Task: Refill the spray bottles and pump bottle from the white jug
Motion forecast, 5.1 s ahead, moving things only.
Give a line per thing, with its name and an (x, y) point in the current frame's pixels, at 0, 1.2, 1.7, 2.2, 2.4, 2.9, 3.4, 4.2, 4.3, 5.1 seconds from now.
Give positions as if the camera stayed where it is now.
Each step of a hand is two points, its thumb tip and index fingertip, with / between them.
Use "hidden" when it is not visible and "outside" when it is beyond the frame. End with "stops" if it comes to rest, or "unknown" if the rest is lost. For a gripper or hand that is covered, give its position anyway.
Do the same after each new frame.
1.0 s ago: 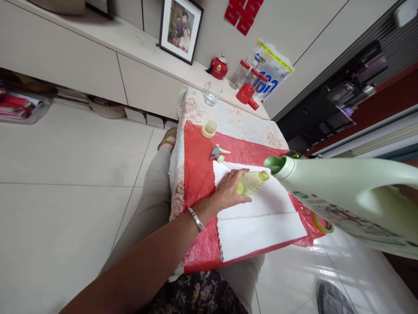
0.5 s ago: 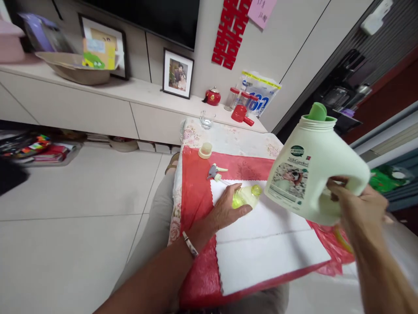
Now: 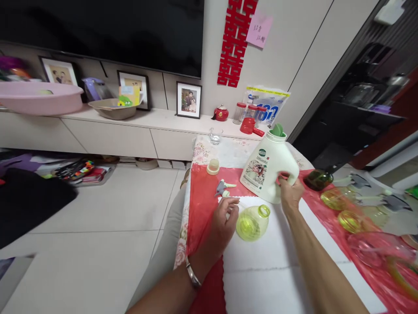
grey and pale green spray head: (223, 188) (241, 215) outside (400, 221) (352, 206) (273, 206) stops
left hand: (236, 207)/(239, 202) (241, 206)/(232, 199) outside/(301, 307) (253, 276)/(251, 261) (242, 260)/(242, 249) (251, 225)/(251, 209) (267, 211)/(265, 203) (263, 209)/(259, 200) (260, 207)/(259, 199) (272, 224)/(262, 201)
right hand: (283, 172)/(284, 172) outside/(296, 286) outside/(331, 311) outside (369, 210)/(357, 190) (281, 210)/(277, 197) (287, 209)/(279, 194) (264, 209)/(260, 200) (263, 208)/(259, 201) (262, 206)/(261, 201)

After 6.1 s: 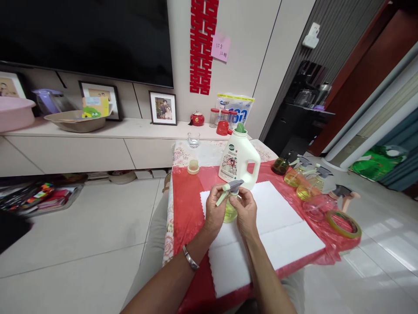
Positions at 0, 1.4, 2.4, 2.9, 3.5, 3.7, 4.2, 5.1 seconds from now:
white detergent jug: (239, 159) (239, 159) (239, 159) (239, 159) (242, 160) (245, 160) (240, 172) (240, 176)
yellow translucent spray bottle: (229, 210) (232, 206) (294, 195) stops
grey and pale green spray head: (232, 188) (240, 186) (309, 176) stops
left hand: (230, 192)/(228, 190) (226, 195)/(224, 192) (227, 202)/(229, 199) (227, 179)/(216, 159) (234, 166)/(236, 155) (241, 167)/(240, 155) (237, 183)/(224, 170) (224, 220)/(230, 190)
right hand: (231, 197)/(234, 187) (228, 211)/(245, 186) (285, 199)/(303, 194) (259, 200)/(260, 192) (254, 190)/(259, 174) (254, 189)/(259, 173) (270, 200)/(265, 187) (254, 224)/(275, 198)

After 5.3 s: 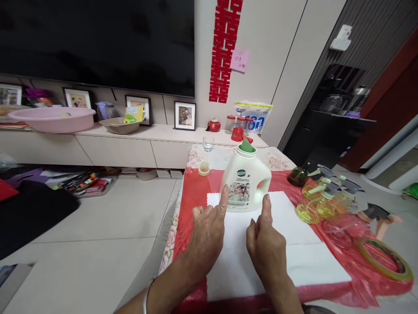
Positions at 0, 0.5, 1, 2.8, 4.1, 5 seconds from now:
yellow translucent spray bottle: (311, 211) (311, 211) (311, 211) (304, 205) hidden (285, 155)
grey and pale green spray head: (329, 190) (329, 190) (329, 190) (325, 182) (224, 198) (208, 206)
left hand: (216, 217)/(225, 190) (216, 218)/(227, 192) (218, 217)/(227, 192) (227, 241)/(239, 231) (242, 229)/(239, 214) (219, 219)/(220, 212)
right hand: (256, 223)/(268, 199) (254, 222)/(264, 198) (253, 223)/(261, 198) (294, 200)/(323, 196) unknown

